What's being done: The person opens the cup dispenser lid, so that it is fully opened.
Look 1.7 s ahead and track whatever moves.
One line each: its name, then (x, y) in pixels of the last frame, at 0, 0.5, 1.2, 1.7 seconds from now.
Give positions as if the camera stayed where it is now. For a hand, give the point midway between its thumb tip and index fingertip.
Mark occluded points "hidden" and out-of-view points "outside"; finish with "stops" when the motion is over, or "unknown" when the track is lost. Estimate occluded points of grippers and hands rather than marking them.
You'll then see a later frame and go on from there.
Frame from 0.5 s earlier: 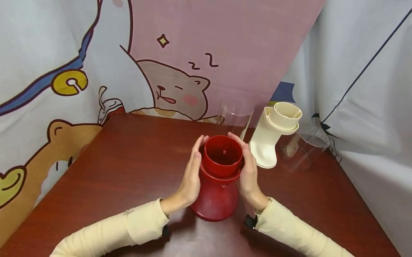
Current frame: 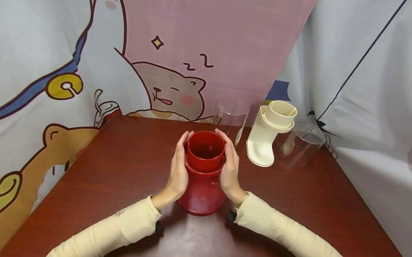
red plastic cup dispenser base: (203, 173) (181, 147) (169, 126) (170, 125)
left hand: (190, 139) (171, 116) (160, 98) (157, 100)
right hand: (227, 137) (202, 117) (189, 98) (191, 99)

